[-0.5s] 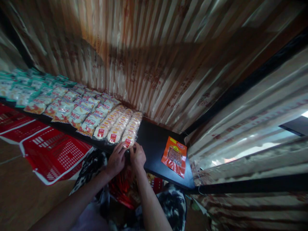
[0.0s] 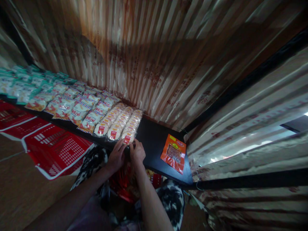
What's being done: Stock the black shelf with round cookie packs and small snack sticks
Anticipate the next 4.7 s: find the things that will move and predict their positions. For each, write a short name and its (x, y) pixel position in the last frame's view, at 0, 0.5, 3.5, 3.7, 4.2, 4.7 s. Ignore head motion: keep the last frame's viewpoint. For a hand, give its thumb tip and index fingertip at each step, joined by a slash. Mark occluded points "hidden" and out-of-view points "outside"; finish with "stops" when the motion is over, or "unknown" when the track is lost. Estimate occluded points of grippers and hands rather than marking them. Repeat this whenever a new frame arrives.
round cookie pack with red label: hidden hidden (128, 174) (126, 174) (123, 173) (121, 175)
left hand: (122, 152)/(128, 145) (123, 158)/(128, 149) (125, 173)/(124, 170) (124, 176)/(125, 172) (121, 176)/(123, 171) (120, 168)/(123, 169)
right hand: (132, 143)/(134, 140) (137, 151)/(135, 147) (133, 177)/(131, 175) (128, 179)/(126, 177) (123, 182)/(121, 180) (123, 185)/(119, 184)

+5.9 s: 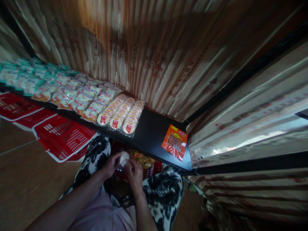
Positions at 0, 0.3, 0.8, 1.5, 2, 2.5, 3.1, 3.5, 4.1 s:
round cookie pack with red label: (124, 160) (125, 159) (129, 158) (129, 159) (129, 159) (128, 158) (128, 144) (130, 133) (129, 130)
left hand: (122, 154)/(125, 155) (126, 154)/(127, 154) (127, 156)/(129, 155) (129, 161)/(126, 154) (127, 159)/(126, 154) (123, 155)/(124, 151) (122, 142)/(122, 136) (123, 134)/(123, 126) (125, 134)/(124, 125)
right hand: (130, 164)/(128, 161) (130, 163)/(128, 159) (128, 163)/(128, 157) (132, 164)/(130, 157) (131, 163)/(129, 158) (129, 163)/(128, 160) (130, 148)/(129, 148) (131, 135)/(131, 136) (131, 132)/(131, 133)

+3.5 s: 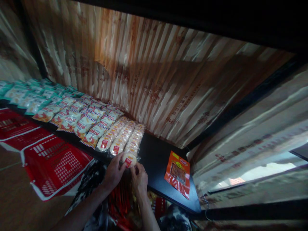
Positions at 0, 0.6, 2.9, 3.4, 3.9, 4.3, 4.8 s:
round cookie pack with red label: (129, 160) (128, 157) (129, 157) (127, 155) stops
left hand: (124, 163)/(124, 153) (125, 162)/(125, 152) (126, 165)/(129, 157) (115, 174)/(120, 167) (121, 185)/(128, 180) (134, 165)/(135, 154) (131, 162)/(131, 151)

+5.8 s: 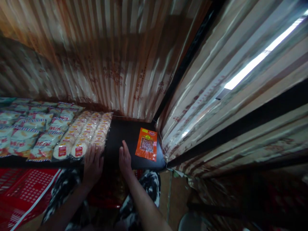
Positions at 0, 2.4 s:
left hand: (103, 157)/(102, 146) (108, 182)/(111, 178)
right hand: (122, 147)/(123, 141) (116, 182)/(116, 176)

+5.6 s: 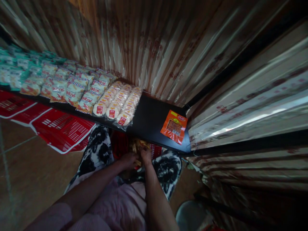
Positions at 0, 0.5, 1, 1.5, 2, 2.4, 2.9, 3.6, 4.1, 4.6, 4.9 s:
left hand: (135, 162)/(139, 158) (135, 164)/(137, 161) (132, 148)/(133, 144) (132, 146)/(132, 142) (132, 147)/(131, 144) (132, 150)/(133, 148) (135, 155)/(136, 152) (135, 153)/(135, 149) (136, 151)/(134, 147) stops

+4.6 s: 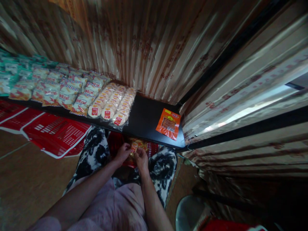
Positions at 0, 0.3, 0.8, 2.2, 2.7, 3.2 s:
small yellow snack stick packet: (134, 148) (134, 147) (134, 145) (139, 137) (139, 128) (139, 125)
left hand: (132, 151)/(131, 148) (131, 149)/(131, 147) (130, 147)/(131, 145) (133, 139)/(134, 138) (134, 132)/(136, 130) (136, 128)/(137, 126)
right hand: (135, 152)/(137, 149) (135, 152)/(137, 149) (135, 150)/(137, 147) (140, 143)/(140, 141) (140, 134)/(140, 132) (141, 129)/(141, 128)

